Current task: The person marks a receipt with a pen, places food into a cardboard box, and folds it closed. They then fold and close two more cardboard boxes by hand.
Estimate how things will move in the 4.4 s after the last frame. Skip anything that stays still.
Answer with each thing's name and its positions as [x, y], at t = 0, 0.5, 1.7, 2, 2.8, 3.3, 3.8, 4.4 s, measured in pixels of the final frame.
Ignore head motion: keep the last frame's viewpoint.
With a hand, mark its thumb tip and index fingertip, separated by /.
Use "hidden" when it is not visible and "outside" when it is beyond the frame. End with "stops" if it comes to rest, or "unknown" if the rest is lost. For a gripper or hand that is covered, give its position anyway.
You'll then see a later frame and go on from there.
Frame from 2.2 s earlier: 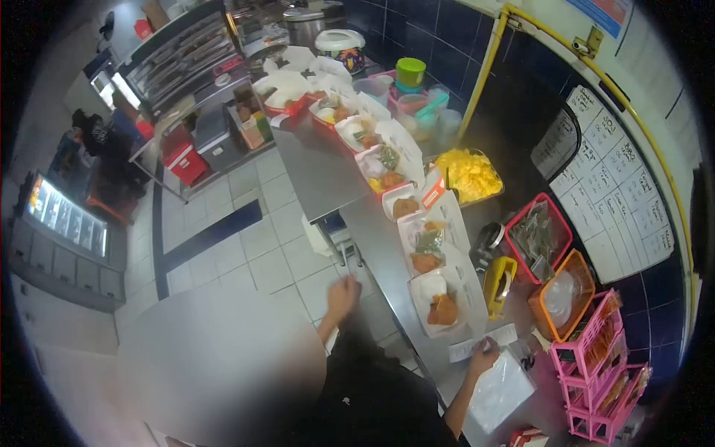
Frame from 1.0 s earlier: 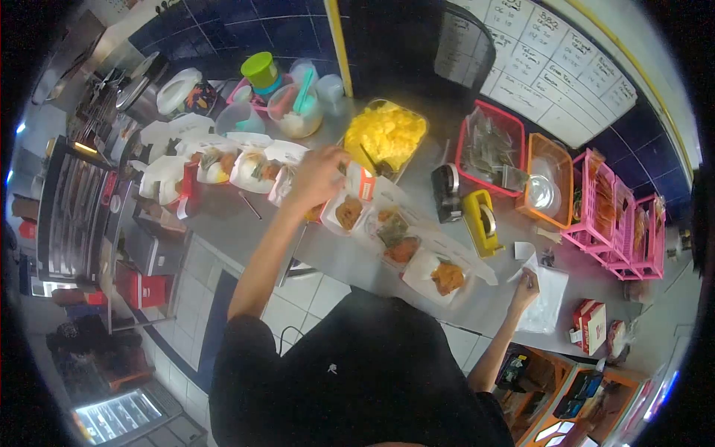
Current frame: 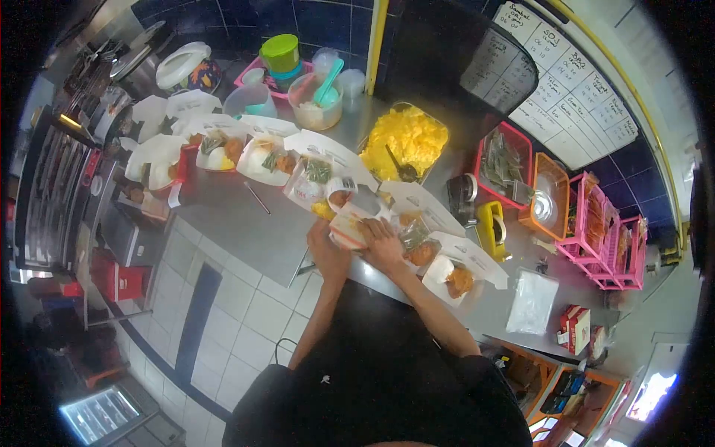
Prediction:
paper receipt: [344, 190] [380, 215] [537, 328] [537, 328] [537, 328] [537, 328] [535, 332] [511, 348]
small white and orange food box: [351, 227] [349, 259] [494, 299] [492, 305] [466, 300] [466, 301] [470, 306] [464, 309]
left hand: [343, 234]/[332, 222] [325, 265]/[321, 263] [524, 287]/[529, 273] [510, 309]/[510, 301] [488, 306]/[475, 302] [491, 310]/[475, 302] [500, 314]/[483, 307] [496, 319]/[478, 320]
right hand: [360, 244]/[360, 221] [379, 244]/[379, 236] [528, 306]/[530, 296] [515, 318]/[526, 303] [510, 327]/[517, 316] [501, 335]/[496, 334] [507, 324]/[496, 324] [495, 325]/[481, 323]

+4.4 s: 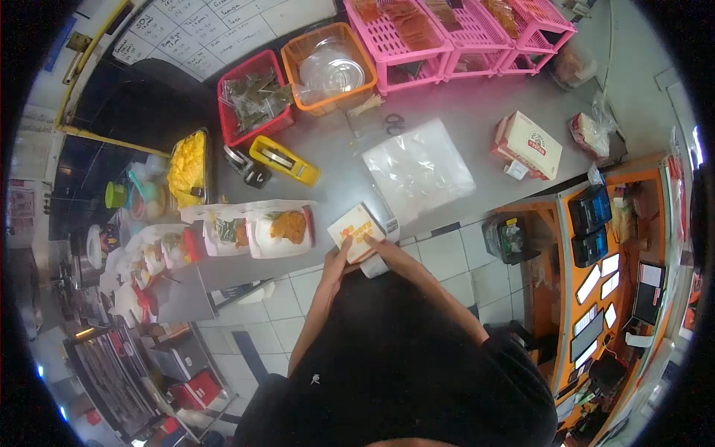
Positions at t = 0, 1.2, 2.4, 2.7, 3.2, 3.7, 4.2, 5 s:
paper receipt: [380, 257] [365, 261] [359, 246] [362, 243] [345, 228] [356, 220] [464, 203] [534, 167]
small white and orange food box: [356, 232] [356, 225] [358, 216] [355, 216] [347, 222] [358, 218] [438, 210] [500, 190]
left hand: [348, 234]/[351, 241] [348, 227]/[354, 247] [316, 217]/[333, 208] [356, 222]/[337, 210] [352, 224]/[330, 208] [369, 216]/[338, 194] [447, 212]/[421, 178] [504, 178]/[485, 171]
right hand: [365, 235]/[360, 241] [358, 242]/[352, 241] [385, 267]/[373, 256] [381, 244]/[380, 231] [349, 207]/[357, 190] [371, 203]/[376, 200] [450, 200]/[451, 200] [599, 138]/[606, 133]

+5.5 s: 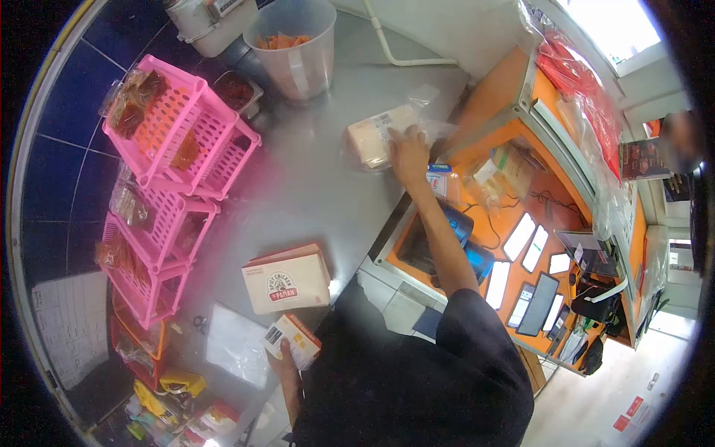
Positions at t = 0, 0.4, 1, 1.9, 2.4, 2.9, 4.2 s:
paper receipt: [281, 340] [279, 345] [286, 349] [330, 375] [249, 399] [227, 380] [222, 383]
small white and orange food box: [293, 341] [290, 346] [299, 352] [336, 368] [249, 394] [226, 374] [217, 378]
meal box in a clear plastic bag: [383, 136] [382, 137] [621, 260] hidden hidden hidden hidden
left hand: [283, 337]/[273, 331] [280, 345]/[271, 338] [295, 354]/[285, 340] [329, 382]/[299, 366] [250, 409]/[226, 399] [181, 395]/[182, 398] [201, 385]/[199, 381]
right hand: [393, 141]/[393, 126] [396, 134]/[403, 122] [662, 269]/[652, 260] [464, 313]/[465, 289] [235, 401]/[236, 389] [206, 381]/[207, 368] [208, 379]/[204, 368]

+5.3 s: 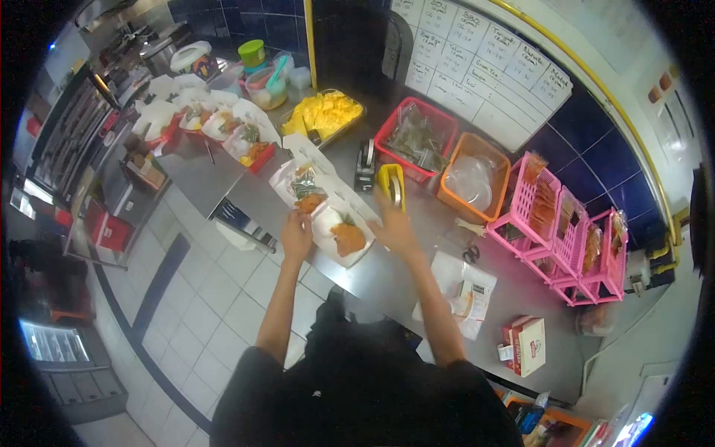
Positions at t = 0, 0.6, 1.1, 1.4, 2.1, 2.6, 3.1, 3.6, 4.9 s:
cardboard meal box with red logo: [343, 234] [360, 255] [367, 257] stops
left hand: [308, 217]/[306, 211] [355, 240]/[339, 216] [360, 239]/[347, 228] [359, 248]/[345, 226] [360, 251]/[345, 227] [355, 257]/[346, 223] [353, 268]/[365, 240] [364, 261]/[357, 227] [347, 272]/[355, 262]
right hand: [377, 224]/[383, 199] [378, 254]/[395, 250] [391, 256]/[401, 265] [386, 263]/[404, 268] [389, 266]/[408, 268] [389, 272]/[405, 266] [364, 283]/[399, 270] [374, 261]/[401, 266] [363, 284]/[365, 267]

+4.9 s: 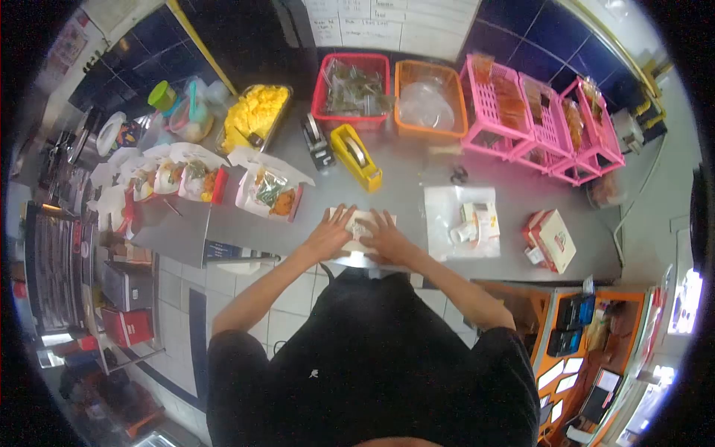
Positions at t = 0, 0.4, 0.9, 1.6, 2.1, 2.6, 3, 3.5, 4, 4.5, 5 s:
cardboard meal box with red logo: [360, 231] [383, 230] [389, 232] [378, 230] [376, 229] [387, 215] [393, 220] stops
cardboard meal box with red logo: [270, 192] [270, 192] [270, 192] [270, 192] [270, 192] [270, 192] [269, 193] [283, 200] [289, 205] [288, 211] [292, 216]
left hand: [347, 251]/[350, 238] [364, 158]/[364, 163] [367, 159]/[365, 163] [377, 246]/[369, 237] [376, 253]/[376, 244] [380, 241]/[384, 229] [252, 156]/[250, 159] [264, 189]/[243, 184] [260, 194]/[252, 192] [264, 212]/[248, 195] [266, 238]/[263, 221]
right hand: [368, 255]/[361, 238] [385, 253]/[381, 237] [383, 253]/[377, 235] [383, 253]/[381, 232] [384, 252]/[383, 232] [385, 242]/[388, 220] [268, 184]/[263, 169] [285, 188]/[304, 176] [290, 192]/[313, 185] [297, 206]/[314, 190] [298, 236]/[288, 207]

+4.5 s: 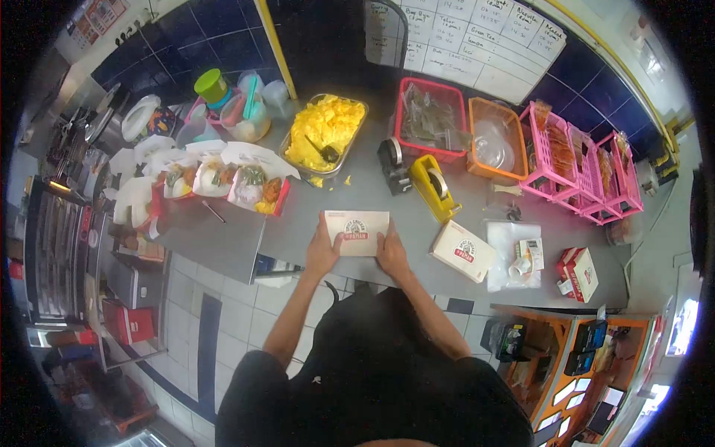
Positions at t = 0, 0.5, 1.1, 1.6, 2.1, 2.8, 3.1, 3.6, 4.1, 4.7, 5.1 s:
cardboard meal box with red logo: [356, 232] [360, 239] [387, 258] [385, 267] [393, 269] [386, 255] [386, 255] [388, 256] [408, 281] [469, 250] [472, 252]
left hand: [341, 234]/[322, 213] [343, 262]/[341, 244] [377, 269]/[374, 258] [444, 189]/[442, 193] [443, 210]/[444, 217] [386, 272]/[376, 268] [389, 270]/[381, 278] [382, 275]/[372, 282] [389, 263]/[383, 255] [418, 228]/[417, 223] [287, 210]/[283, 209]
right hand: [380, 232]/[395, 217] [373, 261]/[367, 231] [392, 281]/[387, 259] [393, 284]/[392, 263] [412, 283]/[402, 265] [389, 279]/[394, 261] [392, 279]/[397, 264] [395, 282]/[398, 265] [419, 291]/[424, 281] [490, 263]/[503, 257] [434, 233]/[437, 225]

